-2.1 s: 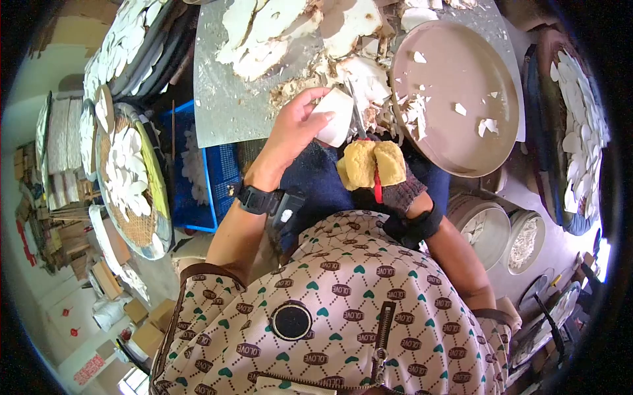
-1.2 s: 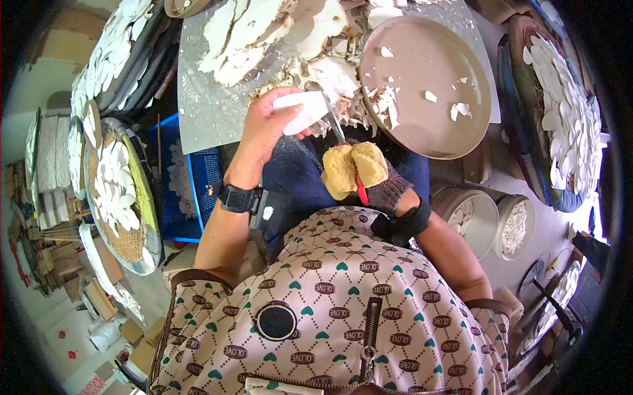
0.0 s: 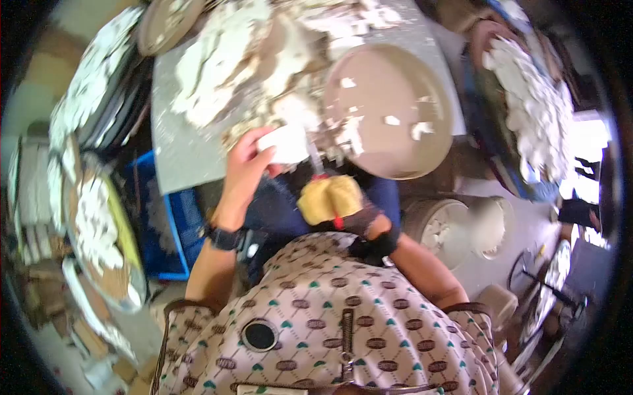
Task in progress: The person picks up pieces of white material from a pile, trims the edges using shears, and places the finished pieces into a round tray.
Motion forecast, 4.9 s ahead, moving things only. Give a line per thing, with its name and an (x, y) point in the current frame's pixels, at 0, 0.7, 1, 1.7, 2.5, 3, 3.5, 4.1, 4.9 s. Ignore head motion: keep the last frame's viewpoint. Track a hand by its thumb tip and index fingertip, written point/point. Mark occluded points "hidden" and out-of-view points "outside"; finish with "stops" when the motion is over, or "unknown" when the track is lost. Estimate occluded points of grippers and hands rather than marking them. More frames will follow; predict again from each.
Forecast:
red-handled shears with yellow padding: (320, 178) (329, 190) (331, 196) (345, 194) (349, 192) (348, 191) (348, 190) (351, 191) (354, 190)
smooth white slice: (285, 144) (288, 158) (592, 135) hidden hidden hidden hidden hidden hidden
left hand: (274, 149)/(272, 131) (281, 153)/(288, 139) (542, 163)/(541, 91) (336, 172)/(343, 156) (342, 178)/(345, 165) (345, 182)/(347, 168) (311, 111)/(316, 102) unknown
right hand: (325, 198)/(313, 193) (331, 201)/(327, 207) (334, 208)/(331, 203) (345, 203)/(341, 202) (348, 202)/(345, 206) (346, 205)/(344, 205) (345, 205)/(341, 204) (352, 205)/(348, 204) (347, 210)/(340, 205)

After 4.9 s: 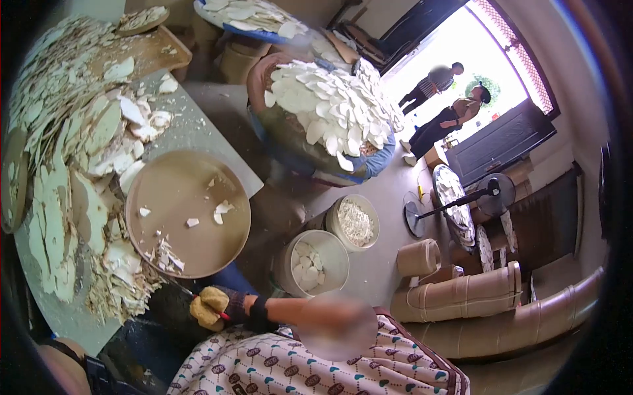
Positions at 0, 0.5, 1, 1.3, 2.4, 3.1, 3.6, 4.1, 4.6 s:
red-handled shears with yellow padding: (197, 297) (195, 298) (196, 298) (197, 298) (167, 302) (177, 305) stops
right hand: (202, 315)/(197, 314) (200, 302)/(203, 316) unknown

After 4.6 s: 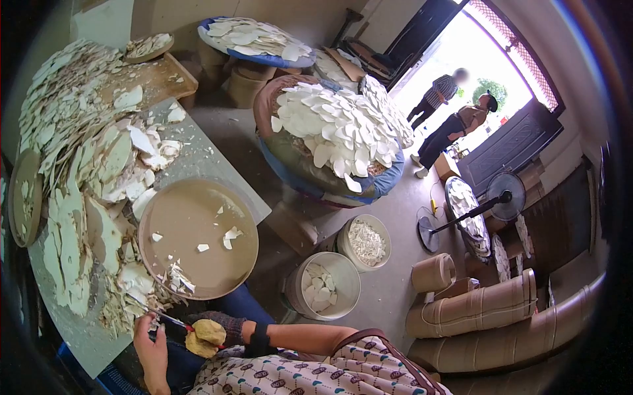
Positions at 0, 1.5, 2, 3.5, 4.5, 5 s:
red-handled shears with yellow padding: (188, 328) (188, 328) (198, 300) (188, 310) (166, 318) (165, 316)
roundish white slice: (136, 280) (136, 280) (136, 280) (104, 293) (134, 304) (131, 306)
left hand: (160, 332)/(153, 319) (161, 329)/(154, 318) (134, 324)/(126, 313) (102, 308)/(101, 300) (135, 318)/(116, 306) (132, 316)/(118, 302)
right hand: (197, 337)/(190, 331) (202, 340)/(192, 331) (205, 305)/(199, 310) (196, 318)/(187, 317) (175, 323)/(166, 327) (176, 334)/(166, 331)

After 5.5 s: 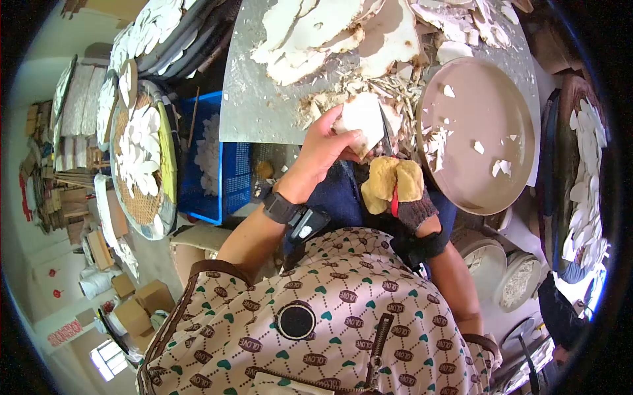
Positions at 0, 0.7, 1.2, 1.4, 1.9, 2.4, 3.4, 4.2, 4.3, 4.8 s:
red-handled shears with yellow padding: (391, 158) (392, 165) (389, 167) (387, 165) (383, 167) (378, 162) (387, 158) (377, 155) stops
roundish white slice: (362, 121) (350, 124) (360, 128) (355, 118) (354, 113) (350, 109) (357, 122) (356, 118) (354, 120) (344, 121)
left hand: (359, 131)/(355, 108) (343, 135)/(335, 103) (350, 142)/(340, 111) (348, 131)/(334, 104) (352, 119)/(339, 94) (346, 116)/(337, 89) (358, 126)/(348, 99) (353, 120)/(352, 104) (353, 121)/(352, 105) (335, 120)/(336, 108)
right hand: (382, 178)/(379, 166) (387, 195)/(378, 176) (394, 186)/(378, 177) (393, 187)/(379, 177) (377, 199)/(373, 180) (366, 206)/(365, 180) (384, 176)/(374, 163) (386, 171)/(370, 168) (376, 177)/(364, 174) (389, 173)/(375, 170)

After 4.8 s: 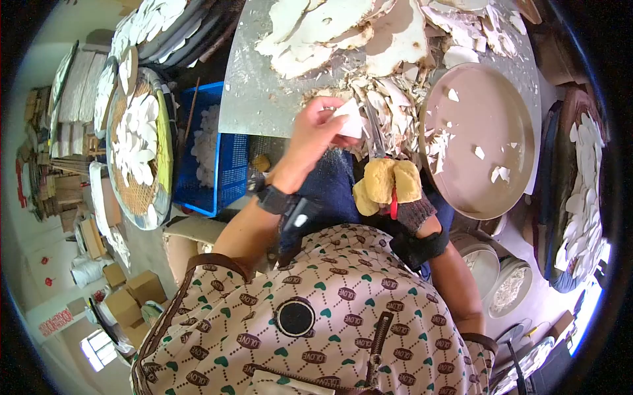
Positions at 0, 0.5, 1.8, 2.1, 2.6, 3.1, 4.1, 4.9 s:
red-handled shears with yellow padding: (382, 156) (363, 196) (400, 169) (409, 183) (411, 194) (407, 179) (385, 180) (383, 177)
small white fragment: hidden hidden (373, 114) (364, 84) (365, 99) (365, 116) (354, 116) (359, 130)
left hand: (340, 116)/(341, 105) (329, 82)/(333, 75) (368, 119)/(364, 107) (373, 91)/(373, 78) (409, 79)/(406, 77) (368, 120)/(362, 102) (349, 121)/(345, 111) (355, 127)/(358, 121)
right hand: (391, 173)/(377, 169) (368, 217)/(361, 208) (389, 193)/(386, 180) (408, 202)/(401, 188) (403, 214)/(400, 203) (409, 200)/(399, 187) (383, 200)/(376, 191) (374, 206)/(369, 195)

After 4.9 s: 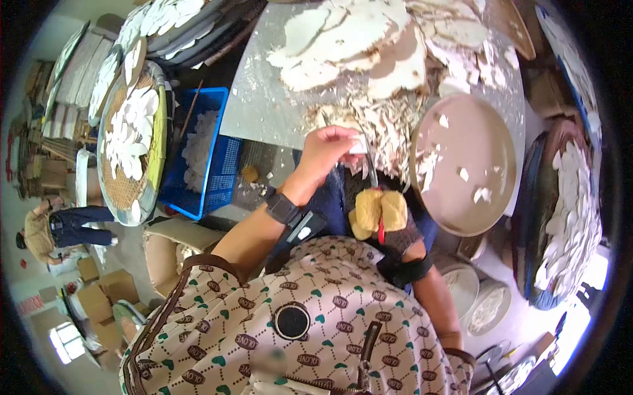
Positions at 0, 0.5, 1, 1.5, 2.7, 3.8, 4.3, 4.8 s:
red-handled shears with yellow padding: (376, 189) (371, 190) (366, 199) (369, 198) (376, 202) (385, 197) (380, 187) (378, 181)
large long white slice: (351, 36) (351, 36) (352, 32) (348, 14) (334, 56) (356, 111) (377, 130) (373, 127)
left hand: (355, 141)/(358, 136) (209, 117)/(205, 109) (335, 71)/(335, 55) (331, 55)/(331, 39) (288, 45)/(289, 37) (324, 131)/(314, 101) (350, 141)/(345, 107) (350, 136)/(344, 111)
right hand: (366, 215)/(362, 205) (374, 207)/(364, 202) (365, 220)/(363, 211) (368, 219)/(366, 208) (375, 221)/(371, 213) (390, 215)/(381, 207) (377, 212)/(369, 198) (387, 196)/(372, 189)

